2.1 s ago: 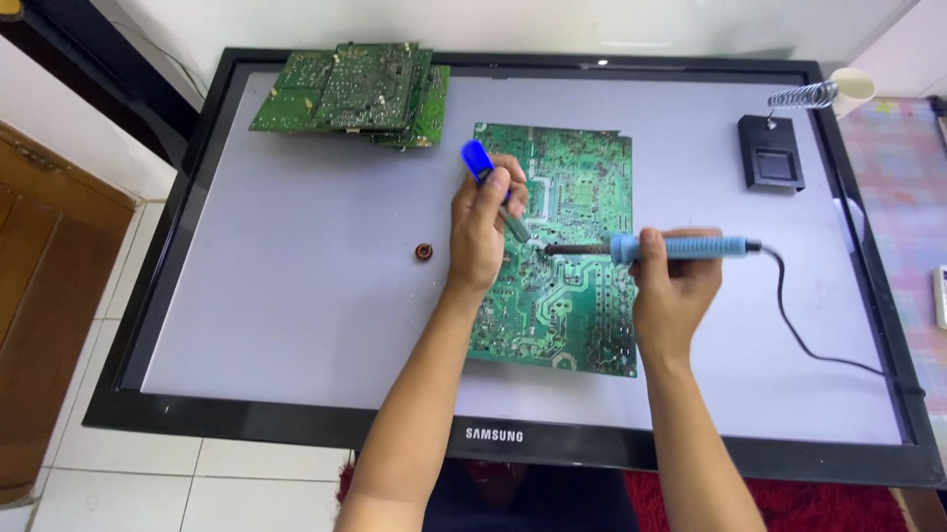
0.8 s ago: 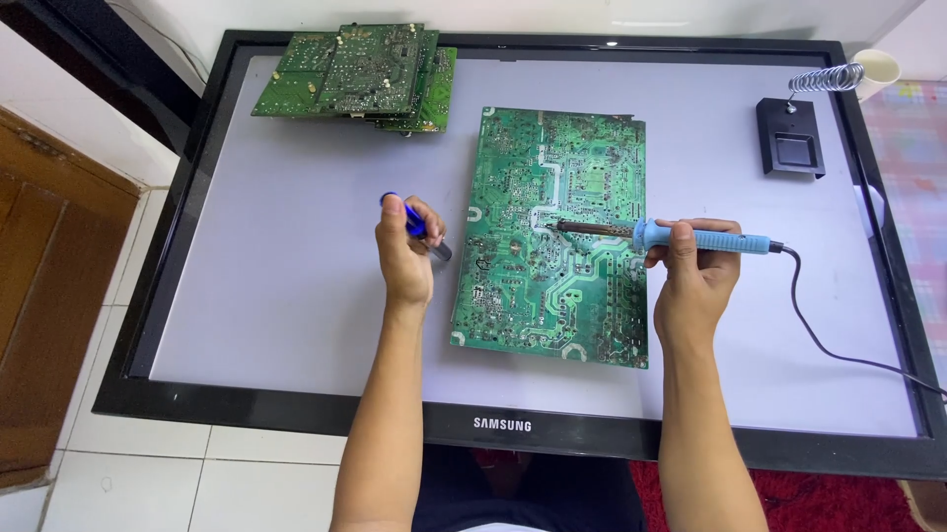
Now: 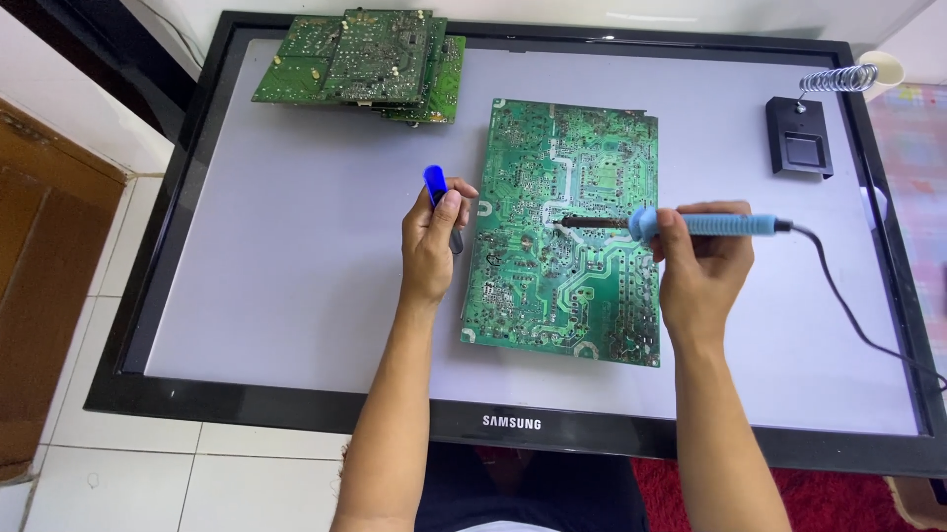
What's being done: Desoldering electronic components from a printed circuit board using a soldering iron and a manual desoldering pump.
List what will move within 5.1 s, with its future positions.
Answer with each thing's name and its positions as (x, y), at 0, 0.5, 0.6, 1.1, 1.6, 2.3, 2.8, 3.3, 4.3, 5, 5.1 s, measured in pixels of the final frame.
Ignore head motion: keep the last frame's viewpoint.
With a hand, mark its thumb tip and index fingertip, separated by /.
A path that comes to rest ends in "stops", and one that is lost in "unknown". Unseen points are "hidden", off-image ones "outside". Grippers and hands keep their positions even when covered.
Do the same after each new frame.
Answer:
light blue soldering iron: (673, 223) (623, 141) (608, 141) (658, 174) (656, 243) (684, 225) (772, 237) (689, 223) (655, 138) (653, 193) (658, 192)
blue and grey desoldering pump: (444, 208) (441, 209) (441, 210) (434, 215) (470, 163) (539, 161) (556, 166) (418, 212) (434, 206) (428, 207) (426, 204)
left hand: (454, 191)/(473, 195) (447, 196)/(466, 202) (447, 198)/(466, 204) (438, 196)/(456, 206) (467, 145)/(494, 152) (543, 138)/(562, 150) (586, 169)/(585, 177) (362, 190)/(427, 219) (436, 192)/(455, 193) (423, 187)/(443, 194) (421, 181)/(438, 188)
right hand: (661, 206)/(680, 213) (600, 124)/(631, 140) (581, 132)/(616, 144) (637, 151)/(662, 161) (639, 226)/(659, 233) (688, 205)/(697, 216) (789, 214)/(796, 234) (700, 200)/(704, 210) (636, 118)/(665, 134) (629, 181)/(649, 185) (635, 178)/(654, 184)

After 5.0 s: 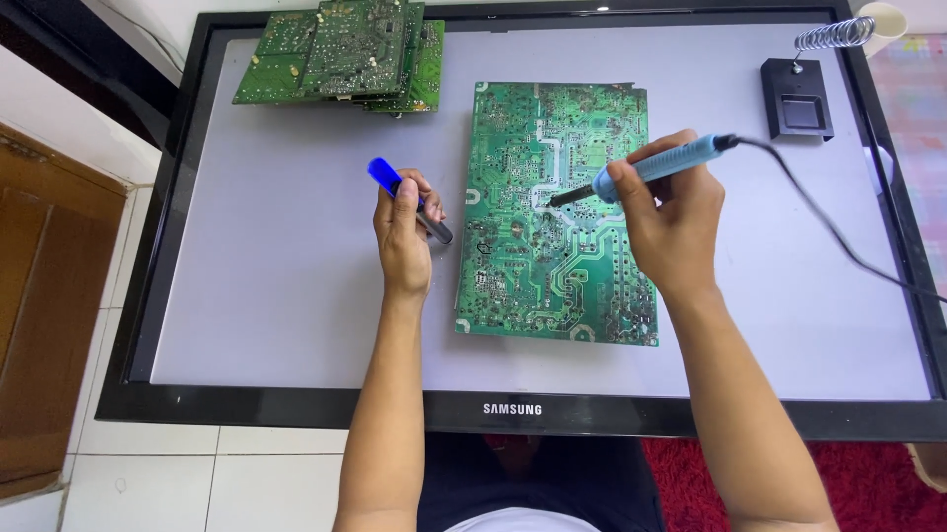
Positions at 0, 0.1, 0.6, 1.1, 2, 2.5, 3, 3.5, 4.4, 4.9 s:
light blue soldering iron: (639, 171) (644, 170) (655, 196) (698, 207) (690, 196) (676, 196) (674, 199) (672, 200) (649, 150) (653, 145)
blue and grey desoldering pump: (411, 201) (409, 198) (498, 135) (527, 146) (440, 159) (418, 187) (432, 182) (432, 183) (425, 185) (421, 187)
left hand: (404, 181)/(426, 187) (401, 175)/(421, 181) (496, 110)/(520, 117) (529, 119)/(549, 127) (391, 130)/(449, 165) (399, 158)/(435, 182) (433, 164)/(453, 175) (433, 163)/(452, 176) (423, 167)/(445, 179) (418, 169)/(440, 181)
right hand: (614, 160)/(635, 163) (619, 157)/(639, 162) (638, 178)/(654, 185) (701, 183)/(708, 194) (699, 171)/(703, 183) (685, 174)/(689, 184) (680, 176)/(686, 185) (672, 177)/(681, 188) (612, 129)/(638, 137) (629, 123)/(658, 136)

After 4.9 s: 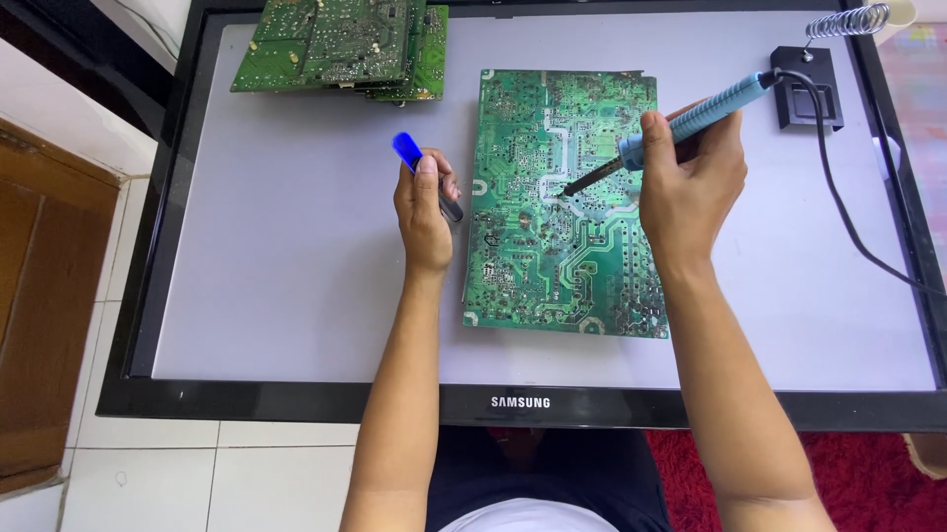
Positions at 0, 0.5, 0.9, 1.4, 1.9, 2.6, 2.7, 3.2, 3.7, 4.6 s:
light blue soldering iron: (669, 134) (677, 153) (671, 128) (685, 159) (680, 224) (733, 224) (753, 220) (701, 195) (675, 190) (666, 162)
blue and grey desoldering pump: (429, 177) (412, 154) (486, 142) (513, 148) (538, 139) (555, 146) (560, 141) (417, 157) (439, 189) (452, 176)
left hand: (426, 160)/(449, 171) (402, 137)/(432, 145) (487, 130)/(513, 139) (508, 127)/(533, 135) (542, 121)/(563, 112) (561, 128)/(585, 126) (569, 137)/(589, 122) (344, 148)/(426, 155) (423, 158)/(464, 192) (460, 160)/(483, 163)
right hand: (646, 111)/(675, 126) (676, 124)/(694, 139) (653, 112)/(672, 108) (675, 134)/(690, 144) (680, 206)/(690, 213) (743, 201)/(750, 210) (766, 200)/(770, 214) (710, 169)/(715, 184) (680, 165)/(685, 175) (648, 139)/(669, 144)

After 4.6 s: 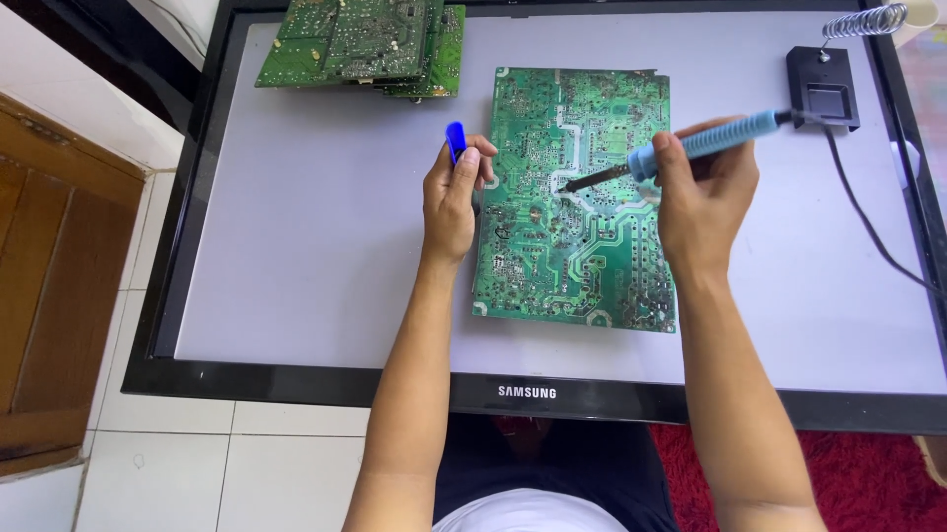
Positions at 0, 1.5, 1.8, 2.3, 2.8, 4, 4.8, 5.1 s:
light blue soldering iron: (675, 154) (659, 154) (670, 176) (690, 187) (768, 193) (743, 192) (722, 189) (701, 188)
blue and grey desoldering pump: (465, 166) (500, 126) (525, 120) (538, 125) (547, 128) (422, 187) (450, 180) (439, 175)
left hand: (473, 150)/(495, 154) (502, 105)/(528, 110) (526, 94)/(552, 101) (540, 99)/(564, 107) (553, 109)/(570, 127) (384, 161)/(431, 197) (456, 165)/(474, 164) (441, 159)/(459, 159)
right hand: (658, 131)/(679, 136) (647, 132)/(666, 146) (663, 153)/(682, 166) (692, 164)/(700, 178) (783, 167)/(791, 189) (758, 171)/(762, 182) (748, 174)/(750, 176) (723, 173)/(723, 177)

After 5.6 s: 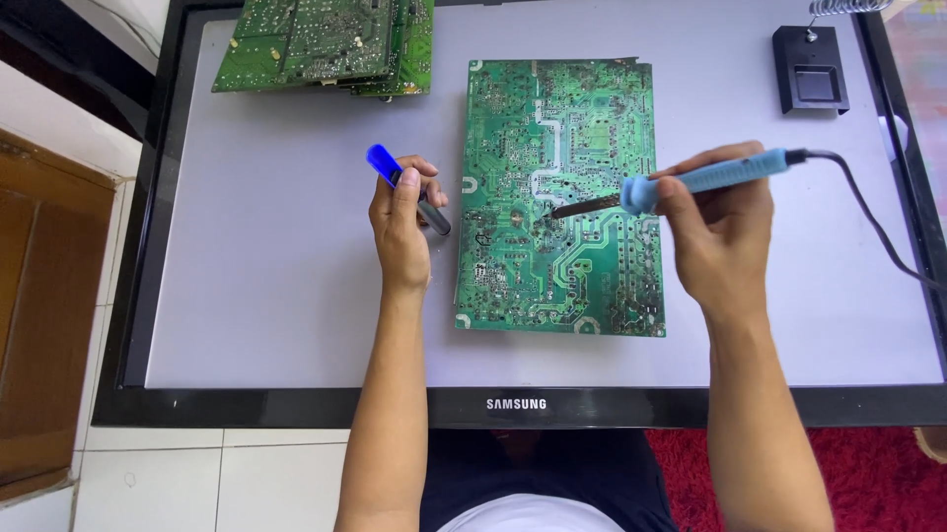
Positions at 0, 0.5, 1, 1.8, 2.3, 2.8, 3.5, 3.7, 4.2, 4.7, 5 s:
light blue soldering iron: (672, 186) (609, 154) (661, 149) (675, 209) (683, 208) (750, 209) (770, 218) (774, 217) (719, 206) (701, 206) (696, 208)
blue and grey desoldering pump: (410, 189) (409, 190) (372, 181) (501, 164) (507, 168) (536, 169) (524, 166) (532, 164) (391, 185) (422, 202) (427, 200)
left hand: (409, 170)/(430, 172) (407, 171)/(430, 177) (358, 162)/(390, 163) (498, 139)/(526, 144) (488, 140)/(529, 154) (547, 158)/(572, 157) (559, 165)/(554, 145) (565, 173)/(566, 159) (368, 177)/(405, 184) (419, 184)/(454, 204) (440, 187)/(463, 185)
right hand: (655, 175)/(683, 168) (590, 159)/(610, 143) (646, 136)/(676, 135) (677, 193)/(696, 197) (686, 191)/(703, 194) (757, 192)/(785, 204) (783, 202)/(804, 213) (792, 201)/(810, 212) (725, 186)/(747, 198) (701, 188)/(723, 197) (699, 192)/(721, 198)

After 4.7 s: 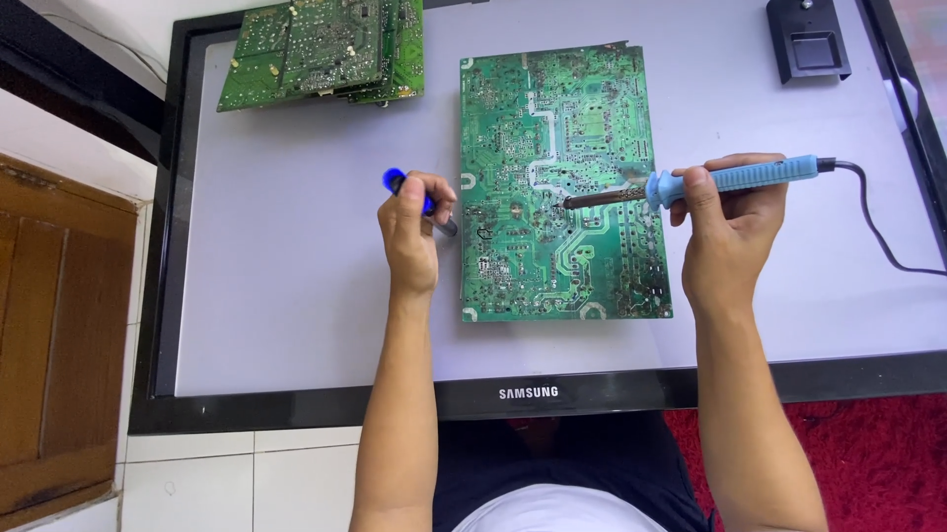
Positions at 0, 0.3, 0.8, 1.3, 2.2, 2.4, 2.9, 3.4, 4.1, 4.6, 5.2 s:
light blue soldering iron: (695, 183) (691, 185) (674, 171) (675, 161) (682, 173) (663, 160) (690, 171) (689, 178) (687, 175) (643, 139) (643, 125)
blue and grey desoldering pump: (420, 201) (425, 199) (425, 196) (415, 198) (416, 201) (413, 202) (408, 203) (403, 205) (404, 207) (406, 204) (349, 202)
left hand: (415, 184)/(452, 201) (436, 185)/(458, 182) (434, 183)/(454, 186) (421, 184)/(439, 193) (420, 188)/(438, 197) (416, 189)/(432, 199) (409, 191)/(423, 201) (402, 192)/(416, 201) (402, 194)/(417, 201) (405, 193)/(420, 200) (332, 184)/(354, 190)
right hand: (694, 165)/(717, 172) (692, 169)/(715, 173) (663, 151)/(692, 153) (667, 142)/(695, 139) (676, 155)/(701, 156) (641, 146)/(673, 140) (689, 153)/(715, 157) (695, 158)/(718, 165) (687, 157)/(712, 163) (612, 142)/(646, 136) (624, 105)/(663, 113)

